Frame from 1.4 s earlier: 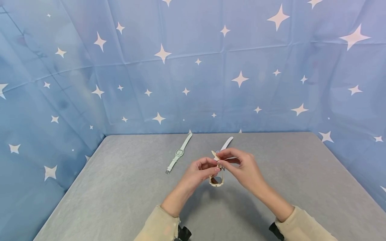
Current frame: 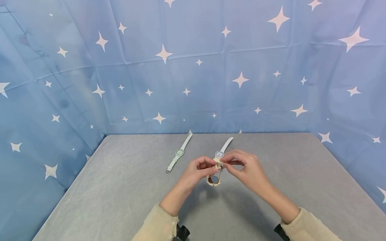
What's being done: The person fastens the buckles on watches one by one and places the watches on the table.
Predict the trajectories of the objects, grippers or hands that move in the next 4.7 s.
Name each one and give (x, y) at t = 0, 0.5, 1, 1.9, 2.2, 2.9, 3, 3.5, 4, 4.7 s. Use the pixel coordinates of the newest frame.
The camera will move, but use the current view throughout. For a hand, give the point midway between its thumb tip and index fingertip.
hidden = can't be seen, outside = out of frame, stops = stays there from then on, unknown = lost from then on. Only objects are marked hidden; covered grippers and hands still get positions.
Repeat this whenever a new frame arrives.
cream wristwatch: (214, 177) (214, 177) (214, 177) (213, 177) (213, 177) (213, 178) (213, 178) (214, 178) (219, 176) (223, 171)

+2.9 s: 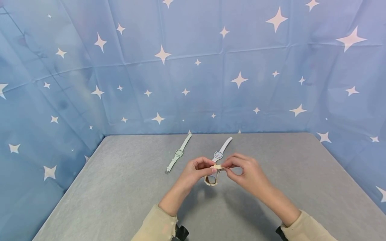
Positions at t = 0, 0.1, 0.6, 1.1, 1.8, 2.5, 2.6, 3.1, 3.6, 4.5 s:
cream wristwatch: (212, 178) (212, 178) (213, 179) (217, 177) (222, 171) (219, 175) stops

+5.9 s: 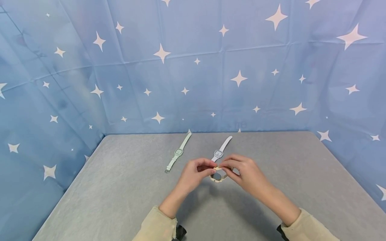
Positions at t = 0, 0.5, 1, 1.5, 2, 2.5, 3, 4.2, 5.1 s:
cream wristwatch: (218, 175) (219, 180) (217, 174) (216, 171) (217, 168) (220, 164) stops
left hand: (221, 169) (223, 171) (218, 166) (216, 164) (216, 162) stops
right hand: (225, 170) (226, 169) (226, 166) (226, 167) (228, 164) (230, 160) stops

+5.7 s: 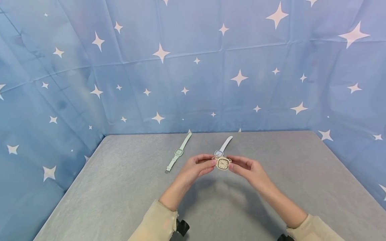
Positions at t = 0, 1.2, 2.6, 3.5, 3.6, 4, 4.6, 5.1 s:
cream wristwatch: (223, 163) (227, 157) (241, 158) (240, 168) stops
left hand: (221, 160) (226, 154) (241, 157) (241, 168) (240, 167) (235, 163) (227, 160) (221, 160)
right hand: (233, 162) (237, 155) (251, 158) (251, 164) (251, 164) (251, 161) (247, 154) (244, 153)

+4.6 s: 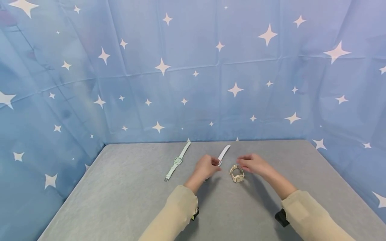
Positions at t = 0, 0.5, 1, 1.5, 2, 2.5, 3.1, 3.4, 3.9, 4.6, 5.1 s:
left hand: (225, 167) (219, 167) (217, 171) (215, 173) (215, 173) (218, 170) (218, 166) (218, 164) (220, 163) stops
right hand: (244, 161) (241, 160) (238, 159) (239, 161) (237, 161) (236, 162) (233, 163) (231, 164) (228, 163) (224, 163) (222, 166)

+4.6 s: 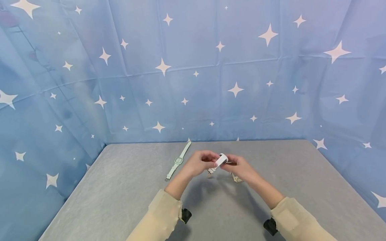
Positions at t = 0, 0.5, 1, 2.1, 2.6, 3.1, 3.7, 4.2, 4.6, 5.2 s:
white wristwatch: (221, 160) (221, 162) (217, 163) (214, 163) (218, 172) (219, 173) stops
left hand: (224, 162) (222, 162) (217, 160) (213, 162) (215, 166) (212, 164) (210, 158) stops
right hand: (224, 163) (223, 166) (223, 168) (230, 165) (233, 159) (233, 160) (230, 161) (228, 164) (226, 166) (226, 167)

